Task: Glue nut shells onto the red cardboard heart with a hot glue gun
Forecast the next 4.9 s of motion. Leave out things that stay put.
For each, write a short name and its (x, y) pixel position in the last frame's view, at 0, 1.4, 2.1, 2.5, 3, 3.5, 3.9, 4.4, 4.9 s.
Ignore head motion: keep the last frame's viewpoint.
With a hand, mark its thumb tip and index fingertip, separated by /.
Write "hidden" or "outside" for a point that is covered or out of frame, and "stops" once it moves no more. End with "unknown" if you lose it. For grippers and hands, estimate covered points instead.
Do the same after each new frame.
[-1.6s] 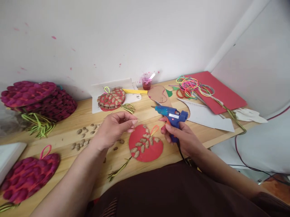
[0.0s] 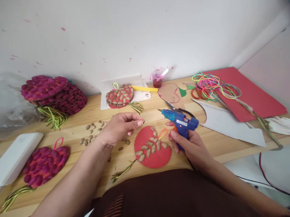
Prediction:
blue hot glue gun: (181, 122) (177, 127) stops
small tan nut shell: (144, 121) (150, 127) stops
left hand: (145, 123)/(142, 123) (146, 126)/(148, 128) (146, 126)/(147, 129) (146, 126)/(147, 129) (143, 126)/(148, 126) (145, 126)/(149, 128) stops
right hand: (171, 130)/(167, 125) (167, 136)/(164, 133) (167, 137)/(167, 141) (166, 137)/(167, 140) (167, 137)/(166, 139) (167, 137)/(165, 134) (167, 138)/(165, 135) (166, 137)/(165, 135) (166, 137)/(163, 132)

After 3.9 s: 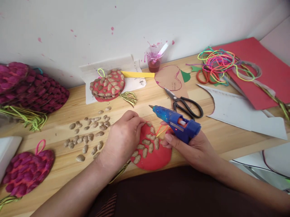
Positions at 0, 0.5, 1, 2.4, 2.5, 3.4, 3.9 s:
blue hot glue gun: (179, 123) (178, 122) (177, 122) (176, 119) (181, 119) (184, 146) (142, 137)
left hand: (142, 122)/(144, 126) (140, 122)/(144, 126) (138, 122)/(144, 125) (143, 126)/(144, 129) (142, 125)/(143, 126) (209, 185)/(193, 154) (168, 169)/(155, 128)
right hand: (167, 137)/(164, 132) (165, 135)/(164, 132) (165, 135)/(162, 128) (167, 133)/(164, 129) (171, 133)/(164, 126) (175, 179)/(180, 134) (229, 146)/(219, 147)

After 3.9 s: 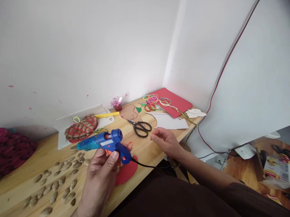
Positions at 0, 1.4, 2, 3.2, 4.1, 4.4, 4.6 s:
blue hot glue gun: (106, 142) (119, 139) (121, 140) stops
long white glue stick: hidden (170, 107) (159, 104) (159, 102) (158, 103) (170, 101) (176, 105)
left hand: (118, 150)/(115, 139) (125, 149)/(124, 143) (127, 150)/(126, 144) stops
right hand: (151, 136)/(152, 140) (177, 111)/(179, 109) (168, 108)/(169, 105) (166, 104)/(167, 103) (166, 101)/(167, 101) (188, 91)/(188, 95) (182, 94)/(184, 97)

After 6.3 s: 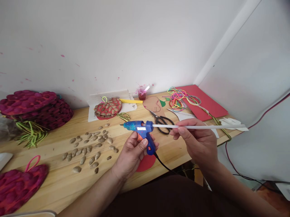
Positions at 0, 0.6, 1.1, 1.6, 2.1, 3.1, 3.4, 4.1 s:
blue hot glue gun: (141, 128) (143, 130) (144, 131) (146, 132) (144, 131) (145, 131) (144, 131) (146, 132)
long white glue stick: (198, 127) (195, 133) (195, 135) (198, 132) (195, 132) (191, 133) (189, 134) (192, 135)
left hand: (149, 139)/(147, 133) (151, 142)/(149, 135) (151, 142)/(150, 136) (152, 143)/(151, 136) (152, 142)/(150, 137) (153, 142)/(150, 136) (151, 142)/(149, 136) (154, 144)/(151, 138)
right hand: (178, 127)/(178, 125) (176, 131)/(176, 130) (175, 132)/(176, 133) (176, 129)/(178, 132) (173, 129)/(174, 130) (169, 131)/(170, 131) (169, 132)/(168, 129) (166, 136)/(165, 134)

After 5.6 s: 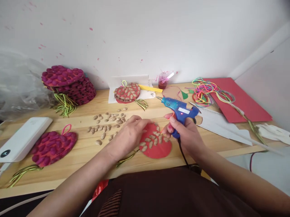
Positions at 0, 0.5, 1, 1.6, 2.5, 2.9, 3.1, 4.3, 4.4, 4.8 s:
blue hot glue gun: (181, 110) (172, 117) (172, 118) (179, 113) (177, 112) stops
long white glue stick: (236, 134) (217, 132) (197, 123) (204, 120) hidden hidden hidden (203, 119) stops
left hand: (144, 129)/(152, 123) (146, 131)/(154, 123) (147, 132)/(154, 124) (89, 102)/(89, 110) (95, 116)/(99, 115) (95, 111)/(100, 111) (97, 112)/(101, 111) (118, 109)/(121, 109) (116, 109)/(119, 110) (120, 113)/(122, 113)
right hand: (170, 116)/(167, 117) (163, 124)/(160, 124) (161, 125)/(162, 128) (167, 118)/(168, 119) (166, 118)/(170, 119) (165, 120)/(170, 119) (167, 118)/(171, 119) (166, 118)/(168, 118) stops

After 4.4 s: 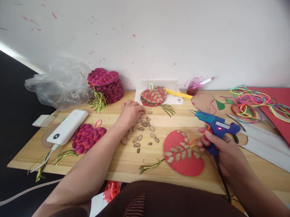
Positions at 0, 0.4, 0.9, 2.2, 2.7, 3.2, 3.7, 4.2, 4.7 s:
blue hot glue gun: (219, 125) (220, 126) (219, 126) (220, 127) (220, 126) (216, 128) (213, 130) (215, 130) (216, 130)
long white glue stick: (266, 143) (269, 144) (270, 144) (268, 144) (265, 142) (266, 144) (280, 150) outside (259, 141)
left hand: (142, 112)/(144, 113) (146, 116)/(147, 116) (148, 116)/(149, 116) (136, 102)/(138, 107) (141, 118)/(143, 119) (144, 118)/(143, 118) (148, 116)/(148, 118) (149, 114)/(147, 116) (136, 109)/(138, 109)
right hand: (204, 131)/(203, 131) (204, 131)/(203, 132) (204, 132)/(202, 131) (204, 133)/(202, 132) (203, 134)/(203, 133) (201, 136)/(201, 137) (200, 139)/(196, 139) (202, 139)/(199, 140) (201, 140)/(201, 140)

